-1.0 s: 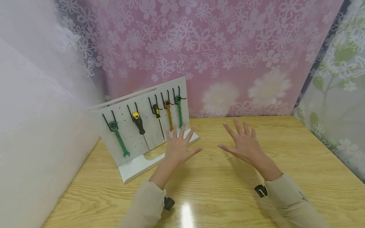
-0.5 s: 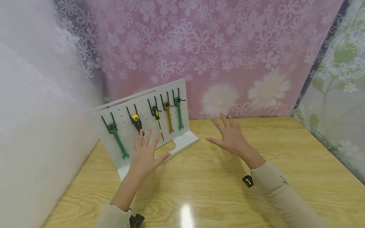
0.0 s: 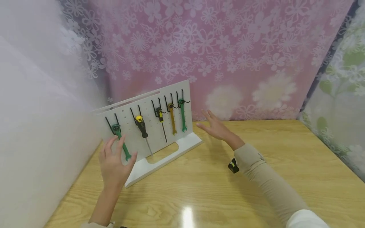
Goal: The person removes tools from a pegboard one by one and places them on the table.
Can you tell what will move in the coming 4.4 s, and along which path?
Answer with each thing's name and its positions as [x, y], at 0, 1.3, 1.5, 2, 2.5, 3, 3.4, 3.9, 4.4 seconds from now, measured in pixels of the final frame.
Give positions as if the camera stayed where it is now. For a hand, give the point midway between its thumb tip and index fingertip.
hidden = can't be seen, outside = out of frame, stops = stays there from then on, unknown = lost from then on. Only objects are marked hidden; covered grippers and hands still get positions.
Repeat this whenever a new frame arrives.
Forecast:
white pegboard stand: [151, 130] [151, 129] [151, 129] [154, 130] [158, 129] [162, 130] [165, 130] stops
green combination wrench: [122, 142] [122, 142] [122, 142] [123, 140] [126, 137] [129, 134] [131, 133] stops
large black and yellow screwdriver: [144, 132] [144, 133] [144, 133] [145, 134] [147, 133] [149, 133] [151, 133] stops
thin file with black and yellow handle: [162, 124] [162, 124] [162, 123] [165, 126] [168, 128] [170, 129] [172, 129] stops
left hand: [135, 143] [107, 137] [107, 137] [110, 133] [114, 128] [118, 124] [121, 123] stops
right hand: [203, 116] [194, 107] [194, 107] [202, 112] [208, 116] [213, 120] [216, 122] [219, 124] [220, 124]

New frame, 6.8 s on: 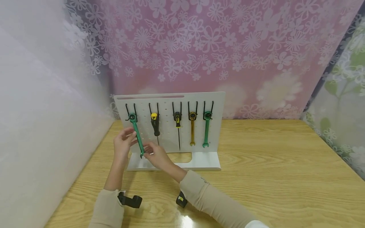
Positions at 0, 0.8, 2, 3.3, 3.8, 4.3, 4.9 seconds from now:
green combination wrench: [138, 136] [137, 140] [151, 141] [208, 143] [225, 146] [235, 148] [234, 153]
left hand: [139, 130] [138, 134] [151, 134] [209, 135] [228, 137] [237, 139] [236, 144]
right hand: [147, 149] [147, 155] [162, 157] [215, 157] [231, 159] [240, 161] [240, 163]

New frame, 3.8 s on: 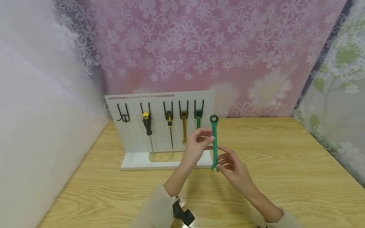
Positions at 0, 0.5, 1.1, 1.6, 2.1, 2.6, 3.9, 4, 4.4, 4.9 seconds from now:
green combination wrench: [215, 143] [225, 145] [225, 151] [223, 156] [222, 159] [221, 162] stops
left hand: [217, 134] [227, 136] [227, 142] [225, 147] [223, 152] [222, 155] stops
right hand: [221, 156] [230, 158] [231, 160] [230, 164] [228, 168] [228, 169] [226, 171] stops

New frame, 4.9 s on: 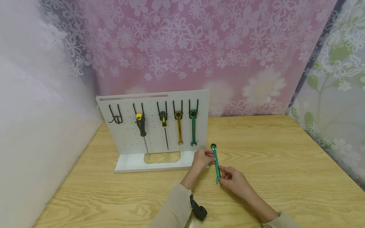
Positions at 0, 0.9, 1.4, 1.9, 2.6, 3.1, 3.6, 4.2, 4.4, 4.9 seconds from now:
large black and yellow screwdriver: [143, 132] [143, 132] [143, 132] [143, 132] [143, 133] [144, 134] [144, 136] [142, 139] [141, 141] [140, 143]
left hand: [218, 156] [215, 149] [197, 143] [161, 134] [142, 127] [145, 128] [145, 130] [143, 132] [142, 133] [141, 135]
right hand: [223, 171] [225, 166] [215, 160] [186, 150] [153, 148] [153, 153] [153, 159] [151, 164] [150, 167] [149, 170]

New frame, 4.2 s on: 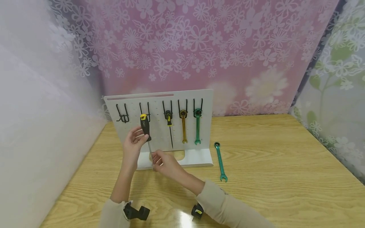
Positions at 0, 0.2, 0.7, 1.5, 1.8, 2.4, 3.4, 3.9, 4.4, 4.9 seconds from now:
large black and yellow screwdriver: [148, 137] [147, 139] [146, 141] [178, 139] [190, 139] [213, 140] [228, 144] [226, 151] [226, 156] [227, 159]
left hand: [149, 131] [148, 132] [147, 133] [178, 129] [192, 130] [215, 130] [228, 135] [227, 142] [227, 147] [226, 149]
right hand: [156, 162] [155, 164] [155, 168] [182, 164] [194, 164] [216, 161] [233, 160] [233, 165] [233, 168] [233, 169]

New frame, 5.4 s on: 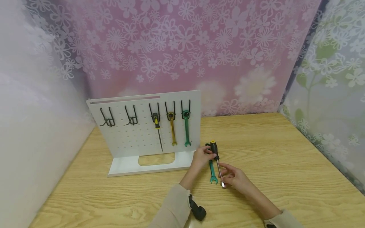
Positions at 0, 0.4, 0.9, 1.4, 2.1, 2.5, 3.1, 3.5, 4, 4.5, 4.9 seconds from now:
left hand: [217, 150] [217, 150] [217, 151] [217, 151] [217, 150] [218, 148] [208, 140] [187, 134] [162, 129] stops
right hand: [223, 169] [223, 169] [222, 170] [223, 169] [226, 165] [227, 164] [221, 160] [207, 152] [180, 144] [166, 142] [166, 146]

